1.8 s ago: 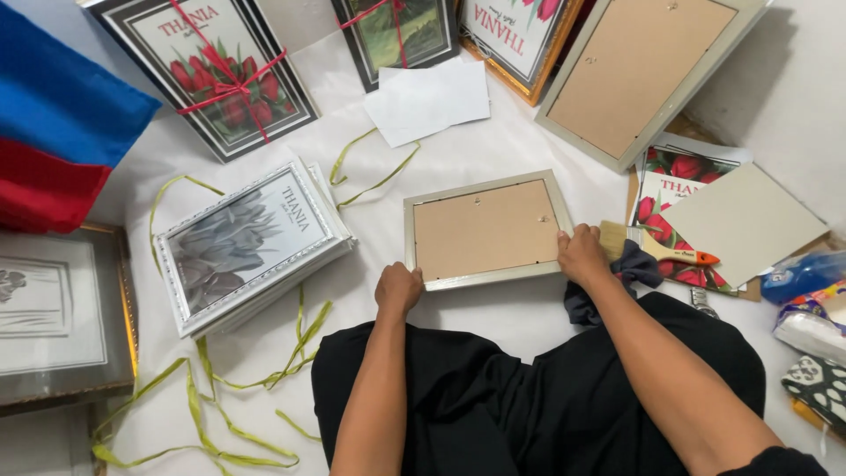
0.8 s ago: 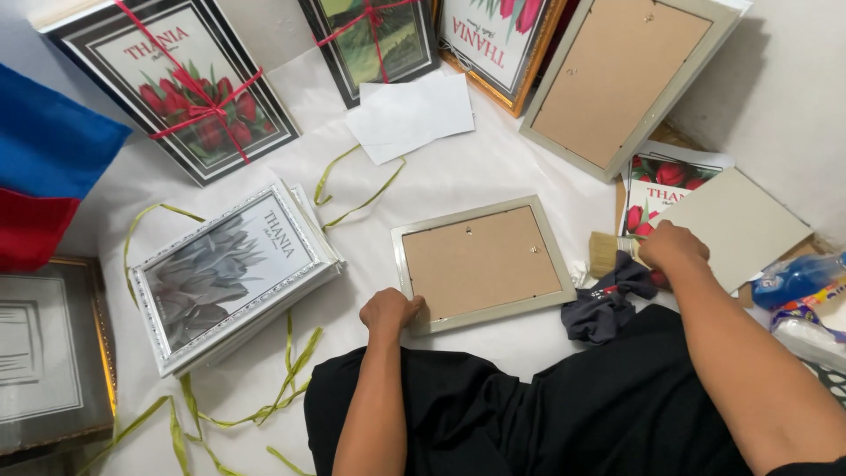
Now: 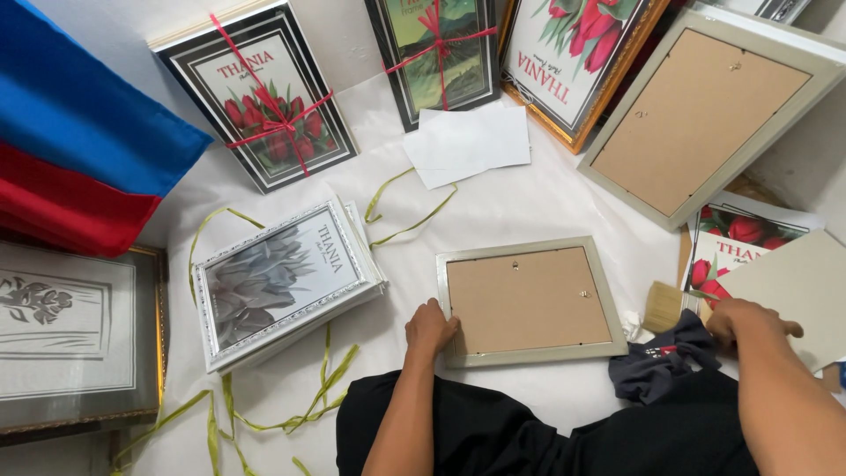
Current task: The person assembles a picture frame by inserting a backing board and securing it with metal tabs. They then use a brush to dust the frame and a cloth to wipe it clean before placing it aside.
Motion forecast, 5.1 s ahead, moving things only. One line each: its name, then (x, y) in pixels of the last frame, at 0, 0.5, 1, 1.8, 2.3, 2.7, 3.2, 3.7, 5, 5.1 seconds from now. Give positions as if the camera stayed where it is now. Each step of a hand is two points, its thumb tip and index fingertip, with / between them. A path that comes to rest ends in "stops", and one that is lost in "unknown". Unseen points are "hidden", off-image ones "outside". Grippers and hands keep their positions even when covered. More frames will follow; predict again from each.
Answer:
paintbrush with orange-tipped handle: (693, 311) (690, 248) (516, 300) (515, 318) (614, 300) (507, 309) (551, 271) (600, 279) (601, 257) (617, 240)
left hand: (453, 318)/(437, 316) (453, 320)/(433, 309) (454, 318)/(437, 310) (456, 319)/(436, 305) (455, 326)/(436, 313) (455, 325)/(437, 311) (470, 329)/(440, 307) (475, 340)/(442, 291) stops
right hand: (735, 342)/(722, 343) (699, 270)/(683, 252) (517, 292)/(512, 287) (526, 309)/(519, 308) (617, 278)/(629, 292) (521, 302)/(519, 299) (569, 271)/(567, 263) (612, 261)/(620, 267) (617, 243)/(618, 246) (632, 236)/(633, 236)

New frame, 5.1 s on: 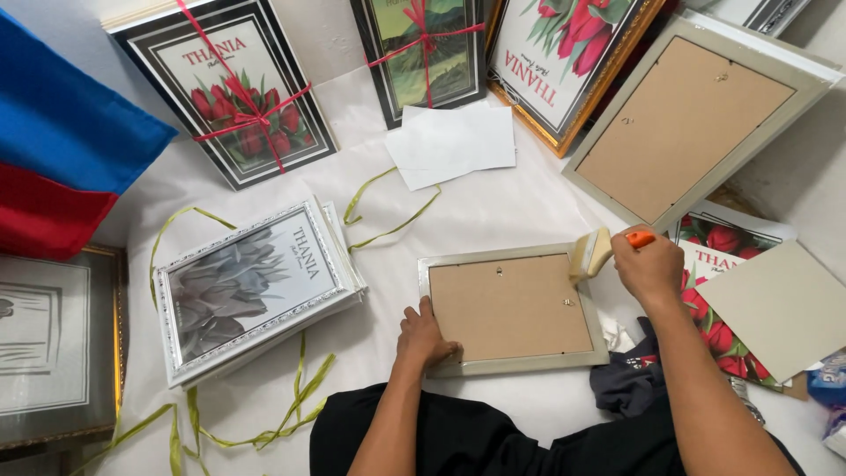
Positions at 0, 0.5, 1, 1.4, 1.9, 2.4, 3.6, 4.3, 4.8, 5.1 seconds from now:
paintbrush with orange-tipped handle: (601, 249) (590, 301) (537, 325) (458, 312) (529, 253) (470, 333) (591, 290) (590, 286) (529, 270) (553, 251)
left hand: (458, 346)/(424, 300) (455, 340)/(422, 297) (431, 312)/(410, 299) (426, 313)/(419, 304) (435, 315)/(422, 308) (432, 312)/(425, 306) (447, 325)/(427, 310) (452, 326)/(430, 311) (458, 326)/(431, 308) (459, 332)/(431, 312)
right hand: (616, 245)/(617, 244) (601, 296)/(596, 296) (529, 335)/(538, 334) (461, 299)/(470, 310) (545, 245)/(540, 243) (483, 330)/(476, 324) (607, 278)/(606, 278) (599, 269)/(606, 276) (537, 259)/(539, 263) (568, 241)/(568, 244)

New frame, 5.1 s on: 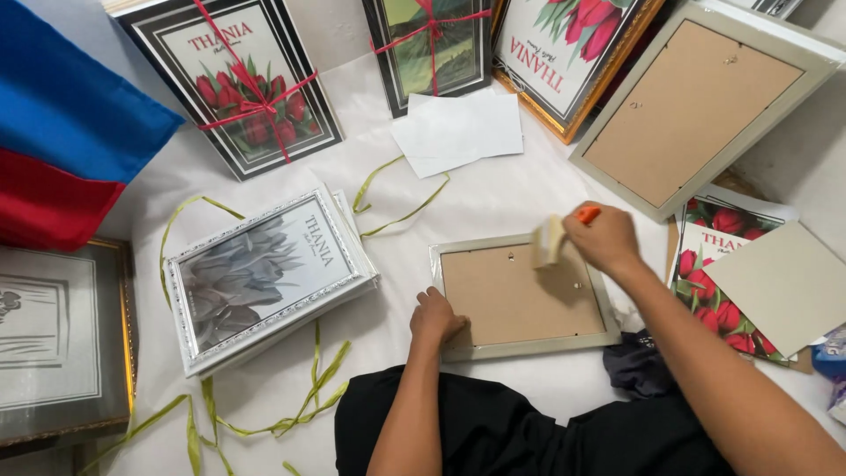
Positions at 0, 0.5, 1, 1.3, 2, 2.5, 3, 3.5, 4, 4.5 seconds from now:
paintbrush with orange-tipped handle: (558, 235) (526, 247) (521, 305) (545, 304) (518, 305) (534, 280) (597, 274) (524, 262) (506, 266) (623, 211)
left hand: (464, 319)/(436, 300) (463, 317)/(434, 298) (461, 317)/(433, 297) (453, 319)/(428, 298) (444, 308)/(428, 298) (442, 303)/(429, 299) stops
right hand: (572, 225)/(572, 229) (546, 234)/(542, 238) (541, 305)/(532, 297) (562, 290)/(559, 290) (535, 300)/(527, 294) (542, 285)/(536, 276) (601, 252)/(604, 261) (538, 257)/(535, 254) (524, 266)/(520, 256) (629, 231)/(621, 214)

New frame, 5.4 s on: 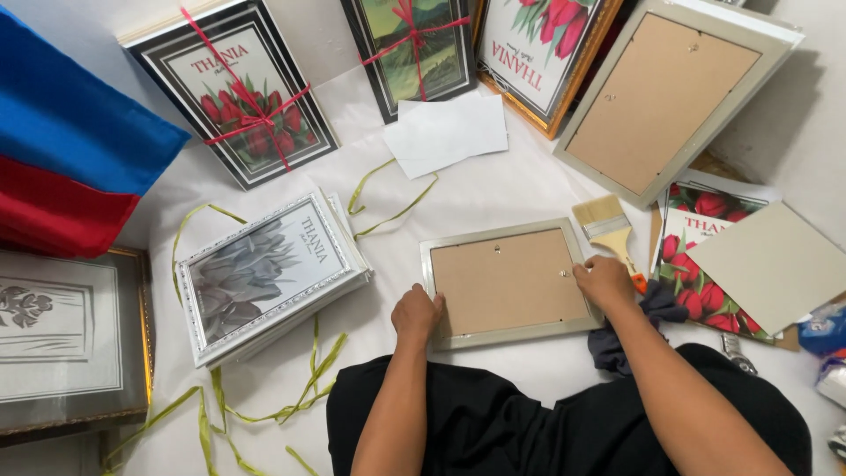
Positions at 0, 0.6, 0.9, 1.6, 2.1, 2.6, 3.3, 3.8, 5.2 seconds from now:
left hand: (438, 298)/(421, 299) (433, 288)/(423, 292) (430, 287)/(423, 292) (467, 326)/(462, 310) (464, 342)/(457, 319) (465, 343)/(457, 320) (457, 298)/(441, 288) (448, 287)/(436, 275) (448, 284)/(436, 269)
right hand: (578, 269)/(587, 270) (570, 274)/(586, 274) (573, 273)/(585, 272) (553, 300)/(550, 290) (566, 332)/(560, 319) (563, 331)/(559, 320) (549, 264)/(549, 248) (541, 234)/(540, 225) (448, 243)/(454, 238)

